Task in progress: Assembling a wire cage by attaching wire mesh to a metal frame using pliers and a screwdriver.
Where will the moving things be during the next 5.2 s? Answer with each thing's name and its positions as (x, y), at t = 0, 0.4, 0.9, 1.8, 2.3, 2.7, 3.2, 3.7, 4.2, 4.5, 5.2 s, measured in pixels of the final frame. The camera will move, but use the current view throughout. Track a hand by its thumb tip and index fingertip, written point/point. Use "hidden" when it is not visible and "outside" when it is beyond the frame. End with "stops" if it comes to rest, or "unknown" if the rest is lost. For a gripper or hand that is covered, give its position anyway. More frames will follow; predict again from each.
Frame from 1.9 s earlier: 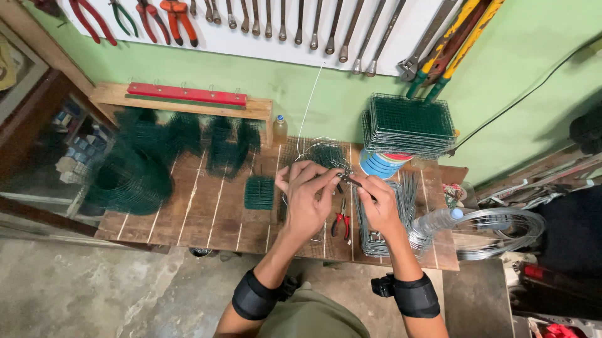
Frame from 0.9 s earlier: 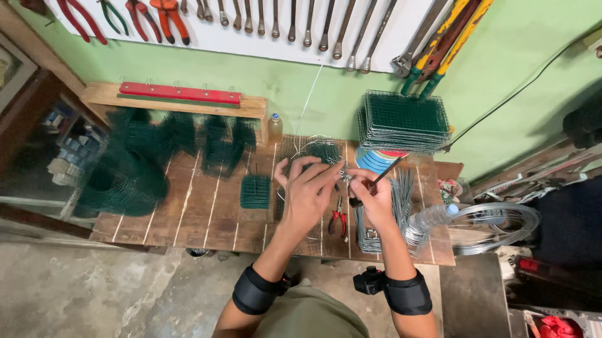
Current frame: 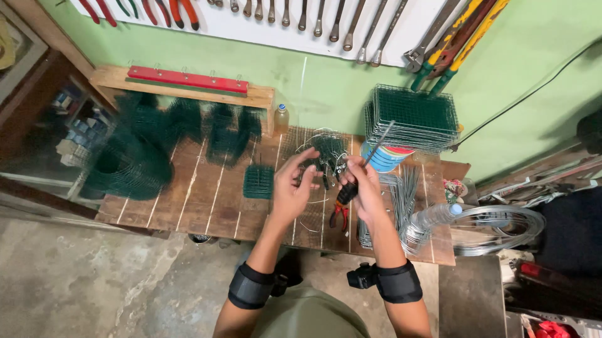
bent silver wire: (303, 156) (285, 149) (285, 148) (287, 147) (296, 157) (297, 157) (296, 156) (296, 157) (298, 157) (296, 156) (294, 160)
screwdriver with orange and black handle: (359, 173) (329, 205) (309, 203) stops
red-handled needle-nose pliers: (340, 213) (340, 207) (340, 204) (347, 180) (350, 178) (348, 178) (351, 181) (349, 182) (350, 182) (347, 182) (369, 182)
left hand: (313, 168)/(313, 147) (321, 182)/(295, 140) (318, 176)/(308, 156) (317, 179)/(307, 150) (323, 185)/(314, 158) (322, 186)/(314, 159) (320, 188)/(311, 158) (317, 191)/(307, 157) (318, 190)/(309, 157) (318, 190)/(307, 158) (315, 191)/(302, 159)
right hand: (351, 163)/(347, 161) (321, 211)/(324, 200) (325, 218)/(343, 203) (346, 193)/(341, 184) (343, 185)/(342, 178) (340, 183)/(342, 178) (341, 187)/(346, 182) (343, 185)/(351, 184) (343, 183)/(353, 185) (342, 187)/(350, 178) (345, 177)/(354, 183)

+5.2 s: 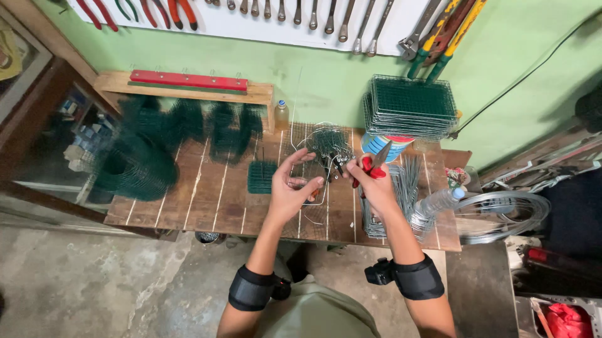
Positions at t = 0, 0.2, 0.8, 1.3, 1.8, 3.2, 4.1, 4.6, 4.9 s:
bent silver wire: (297, 150) (298, 151) (298, 153) (304, 155) (308, 158) (294, 138) (258, 128) (233, 135) (226, 134)
red-handled needle-nose pliers: (373, 167) (374, 161) (363, 165) (363, 167) (368, 161) (323, 200) stops
left hand: (319, 180)/(305, 149) (321, 182)/(308, 151) (322, 185)/(311, 155) (326, 190)/(316, 159) (329, 189)/(321, 158) (285, 152)/(292, 136) (265, 137)/(267, 130) (238, 143)/(229, 125) (232, 141)/(222, 123)
right hand: (349, 165)/(358, 171) (348, 160)/(362, 163) (341, 164)/(354, 164) (345, 168)/(352, 165) (349, 166)/(357, 161) (316, 139)/(314, 119) (296, 135)/(293, 122) (301, 203)/(310, 185) (302, 203)/(315, 188)

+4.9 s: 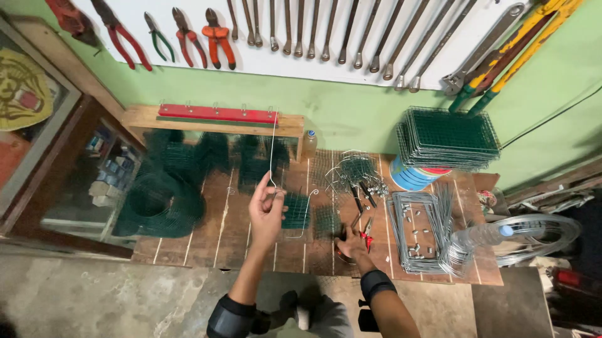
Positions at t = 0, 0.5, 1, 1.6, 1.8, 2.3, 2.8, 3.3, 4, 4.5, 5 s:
bent silver wire: (274, 185) (281, 182) (300, 178) (304, 178) (300, 181) (298, 184) (300, 191) (304, 191) (306, 193) (308, 196) (310, 197)
screwdriver with orange and black handle: (349, 228) (362, 201) (359, 192) (364, 191) (357, 191) (354, 194) (359, 202) (359, 203) (360, 204) (368, 210) (364, 210)
left hand: (281, 194)/(268, 173) (289, 194)/(277, 167) (308, 190)/(292, 156) (312, 192)/(300, 157) (306, 193)/(296, 158) (305, 198)/(293, 165) (306, 202)/(295, 170) (310, 203)/(299, 171) (312, 206)/(303, 172) (315, 208)/(303, 175) (318, 210)/(309, 177)
right hand: (335, 240)/(348, 223) (369, 220)/(372, 198) (371, 207)/(366, 186) (377, 207)/(369, 183) (369, 209)/(362, 186) (361, 214)/(354, 193) (374, 219)/(362, 198) (371, 220)/(363, 200) (370, 220)/(362, 203) (380, 227)/(371, 209) (375, 227)/(366, 210)

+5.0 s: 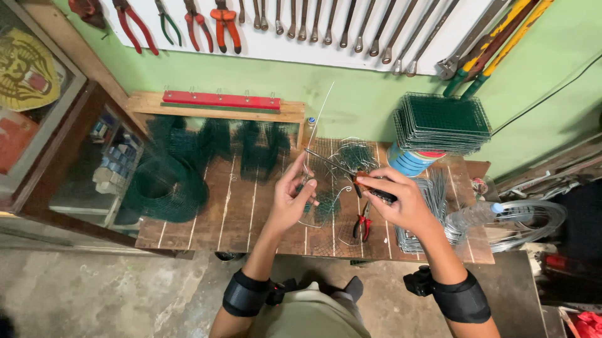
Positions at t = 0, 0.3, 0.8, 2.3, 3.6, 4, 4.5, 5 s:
bent silver wire: (307, 171) (309, 167) (295, 153) (289, 152) (297, 151) (298, 151) (300, 151) (301, 157)
screwdriver with orange and black handle: (357, 178) (360, 175) (350, 164) (346, 176) (354, 176) (354, 178) (357, 178) (353, 183)
left hand: (314, 182)/(305, 152) (315, 182)/(306, 151) (301, 160)/(297, 144) (295, 151)/(298, 145) (301, 151)/(303, 145) (301, 150)/(304, 145) (303, 152)/(305, 145) (302, 157)/(304, 151)
right hand: (368, 195)/(359, 178) (371, 192)/(360, 172) (363, 180)/(351, 161) (355, 191)/(344, 171) (359, 194)/(351, 169) (358, 196)/(351, 171) (360, 196)/(353, 172) (357, 200)/(349, 172)

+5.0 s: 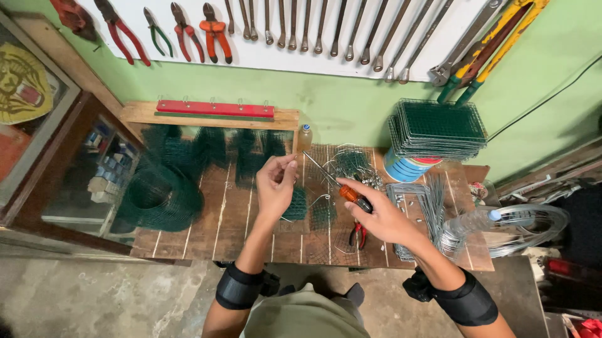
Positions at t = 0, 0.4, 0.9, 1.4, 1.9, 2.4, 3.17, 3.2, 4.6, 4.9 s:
screwdriver with orange and black handle: (344, 190) (340, 184) (339, 187) (339, 184) (337, 187) (332, 193) (330, 202) (330, 202) (340, 208) (339, 211)
left hand: (294, 163)/(296, 157) (298, 162)/(300, 160) (302, 158)/(305, 157) (296, 158)/(299, 154) (294, 160)/(298, 157) (291, 157)/(294, 153) (286, 165)/(290, 159) (287, 165)/(290, 159) (295, 176)/(299, 170) (290, 174)/(293, 167)
right hand: (348, 207)/(339, 178) (366, 219)/(342, 179) (357, 208)/(334, 185) (359, 211)/(337, 178) (354, 215)/(330, 186) (333, 209)/(324, 183) (335, 216)/(329, 195) (335, 215)/(328, 195) (352, 215)/(341, 198) (344, 222)/(338, 203)

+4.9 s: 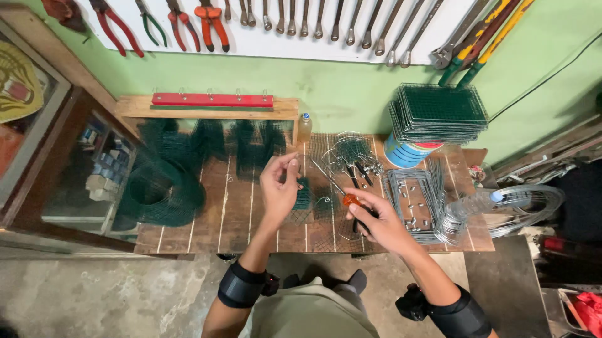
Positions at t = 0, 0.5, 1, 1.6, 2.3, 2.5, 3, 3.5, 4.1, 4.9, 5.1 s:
bent silver wire: (296, 161) (294, 159) (320, 164) (328, 166) (309, 150) (320, 158) (328, 163) (334, 168) (305, 149) (298, 142) (296, 142)
screwdriver with orange and black handle: (346, 197) (360, 196) (360, 157) (355, 154) (369, 163) (371, 163) (349, 165) (347, 172) (374, 155) (339, 185) (337, 185)
left hand: (295, 162)/(298, 155) (294, 159)/(297, 154) (317, 167)/(321, 163) (326, 169)/(327, 165) (303, 152)/(304, 149) (314, 161)/(317, 157) (326, 163)/(328, 165) (330, 168)/(334, 169) (294, 150)/(298, 150) (291, 145)/(299, 139) (290, 145)/(298, 139)
right hand: (352, 209)/(345, 190) (354, 211)/(357, 197) (338, 170)/(343, 167) (339, 170)/(345, 162) (354, 175)/(359, 174) (355, 174)/(363, 170) (341, 179)/(341, 170) (361, 174)/(348, 163) (360, 164)/(363, 143) (344, 191)/(335, 173) (344, 190)/(333, 174)

